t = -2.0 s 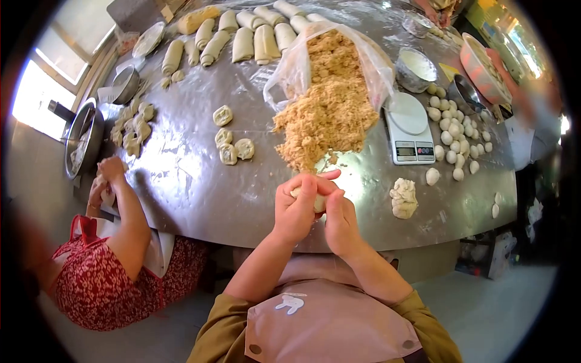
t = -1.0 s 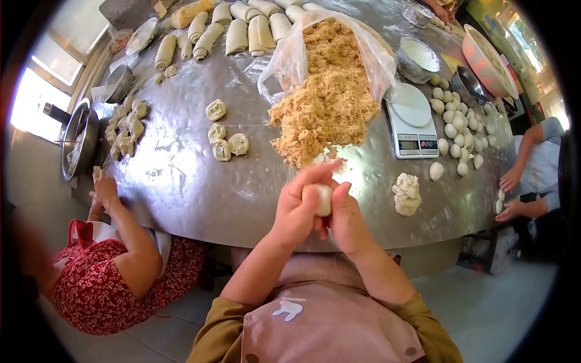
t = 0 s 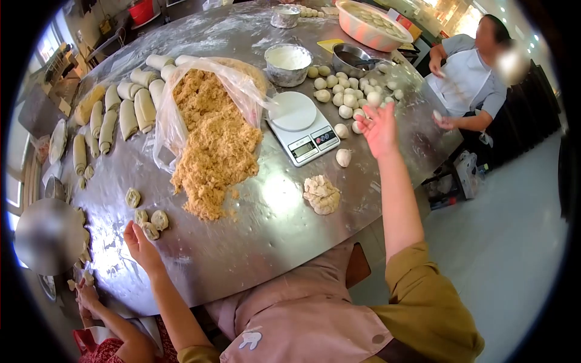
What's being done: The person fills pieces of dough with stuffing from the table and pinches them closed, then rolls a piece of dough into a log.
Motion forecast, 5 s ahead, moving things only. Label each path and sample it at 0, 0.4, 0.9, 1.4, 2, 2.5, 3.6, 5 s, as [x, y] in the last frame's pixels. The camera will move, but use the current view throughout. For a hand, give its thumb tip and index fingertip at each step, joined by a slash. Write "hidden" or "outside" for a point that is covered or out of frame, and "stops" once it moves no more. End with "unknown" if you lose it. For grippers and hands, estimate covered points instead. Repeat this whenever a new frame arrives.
pale dough piece: [133, 197] [133, 197] [123, 215] [206, 252] [229, 245] [223, 225] [216, 239] [232, 234]
left hand: [133, 225]/[133, 221] [128, 201]/[122, 205] [125, 215]/[120, 206] [194, 244]/[204, 234] [214, 238]/[224, 230] [224, 222]/[225, 210] [212, 233]/[214, 219] [231, 235]/[230, 214]
right hand: [392, 101]/[372, 102] [285, 194]/[286, 179] [213, 219]/[208, 205] [251, 211]/[244, 192] [252, 193]/[255, 188] [232, 226]/[228, 219] [225, 233]/[215, 224] [234, 213]/[225, 208]

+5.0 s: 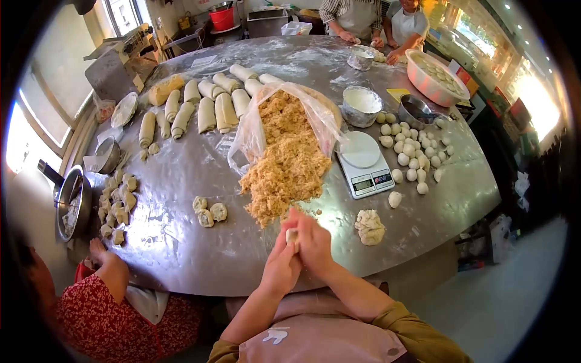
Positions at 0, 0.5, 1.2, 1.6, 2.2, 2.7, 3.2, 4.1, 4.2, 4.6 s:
pale dough piece: [292, 238] hidden hidden hidden [292, 246] [303, 268] [282, 259] [277, 244] [281, 246] [356, 210]
left hand: [292, 238]/[295, 221] [288, 250]/[289, 220] [334, 287]/[311, 238] [331, 282]/[322, 246] [299, 250]/[297, 244] [308, 272]/[304, 274] [260, 224]/[273, 249] [237, 228]/[270, 214] [257, 230]/[284, 217] [244, 227]/[251, 215]
right hand: [301, 220]/[292, 214] [290, 231]/[281, 235] [294, 224]/[297, 209] [293, 226]/[298, 211] [289, 250]/[291, 237] [305, 256]/[307, 254] [368, 219]/[369, 210] [287, 238]/[280, 238] [292, 234]/[279, 242] [366, 208]/[354, 216]

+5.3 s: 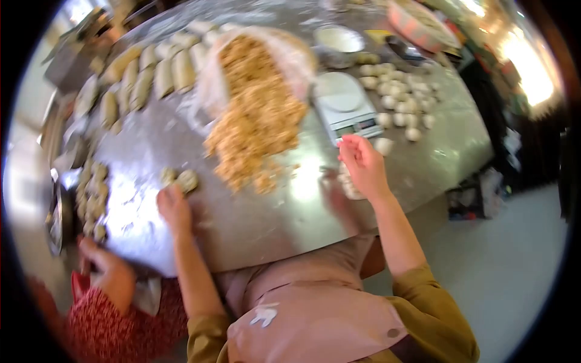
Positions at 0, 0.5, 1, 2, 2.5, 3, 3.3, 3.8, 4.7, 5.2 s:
pale dough piece: [176, 196] [179, 199] [250, 209] [260, 216] [264, 209] [268, 202] hidden hidden [249, 221] [245, 223]
left hand: [175, 187]/[169, 189] [182, 193]/[173, 196] [237, 194]/[257, 187] [256, 205]/[269, 193] [266, 213]/[271, 197] [267, 211]/[265, 184] [261, 226]/[259, 189] [253, 217]/[266, 183] [237, 203]/[258, 197] [226, 202]/[254, 201]
right hand: [340, 151]/[343, 140] [256, 191]/[259, 167] [252, 204]/[251, 193] [257, 238]/[256, 198] [257, 225]/[253, 208] [280, 179]/[264, 172] [259, 205]/[252, 188] [260, 191]/[265, 156] [254, 205]/[244, 207] [258, 207]/[243, 209]

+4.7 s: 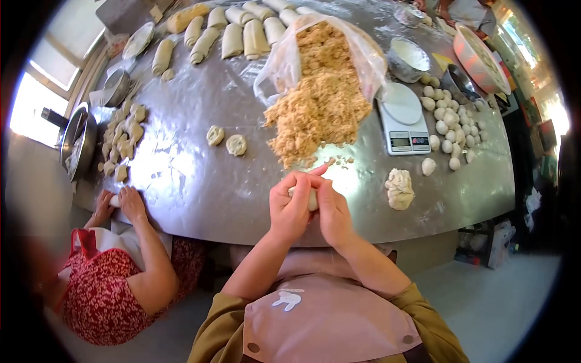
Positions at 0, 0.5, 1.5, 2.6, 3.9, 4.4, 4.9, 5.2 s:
pale dough piece: [308, 198] [305, 198] [462, 145] hidden hidden hidden hidden hidden
pale dough piece: [215, 135] [215, 135] [220, 138] [269, 204] [302, 179] [301, 185] [307, 187] [303, 192]
left hand: [302, 177]/[320, 177] [289, 173]/[315, 181] [219, 139]/[211, 134] [268, 192]/[279, 189] [307, 174]/[315, 166] [303, 175]/[312, 167] [303, 176]/[319, 169] [311, 186]/[317, 174]
right hand: [319, 184]/[302, 183] [327, 185]/[301, 185] [478, 149]/[462, 142] [316, 165]/[322, 154] [311, 186]/[311, 172] [314, 174]/[314, 166] [299, 211]/[313, 159] [295, 212]/[302, 175]

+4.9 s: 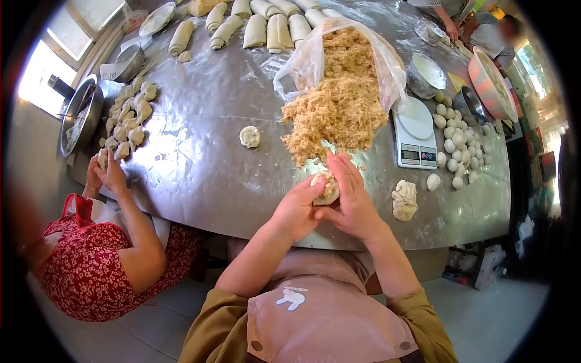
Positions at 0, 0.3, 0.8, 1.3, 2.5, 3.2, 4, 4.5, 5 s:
pale dough piece: [325, 188] [319, 192] [325, 188] [332, 183] hidden [328, 201] [325, 221] [333, 185] [401, 171]
left hand: [320, 176]/[335, 171] [325, 187]/[332, 176] [330, 190]/[335, 173] [332, 185]/[340, 168] [360, 261]/[353, 188] [334, 206]/[333, 199] [311, 172]/[313, 211] [274, 159]/[329, 154] [283, 148]/[280, 135]
right hand: [313, 211]/[333, 160] [310, 212]/[320, 175] [325, 187]/[321, 174] [349, 183]/[339, 148] [321, 185]/[334, 155] [322, 207]/[327, 199] [410, 193]/[412, 186] [330, 190]/[329, 177] [413, 168]/[392, 175]

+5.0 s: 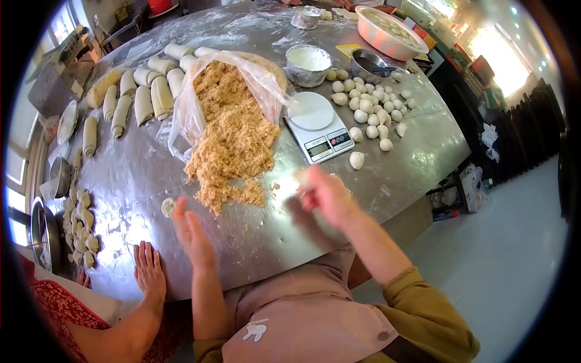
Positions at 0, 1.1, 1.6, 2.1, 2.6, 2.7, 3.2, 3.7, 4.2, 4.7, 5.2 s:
pale dough piece: [168, 208] [192, 244] [215, 236] [228, 230] [225, 230] [228, 232] [233, 242] [232, 240] [230, 237] hidden hidden
left hand: [185, 213]/[184, 199] [185, 237]/[187, 230] [215, 230]/[217, 220] [223, 224]/[232, 215] [228, 224]/[234, 214] [221, 225]/[230, 214] [232, 234]/[241, 220] [241, 234]/[245, 221] [230, 241]/[237, 224] [217, 261]/[215, 210] [287, 271]/[251, 219]
right hand: [312, 168]/[296, 184] [245, 205]/[246, 192] [245, 204]/[243, 198] [235, 234]/[230, 225] [236, 234]/[228, 220] [239, 231]/[234, 208] [228, 262]/[224, 224] [227, 243]/[227, 237] [237, 231]/[226, 211] [234, 231]/[230, 218] [229, 228]/[231, 198]

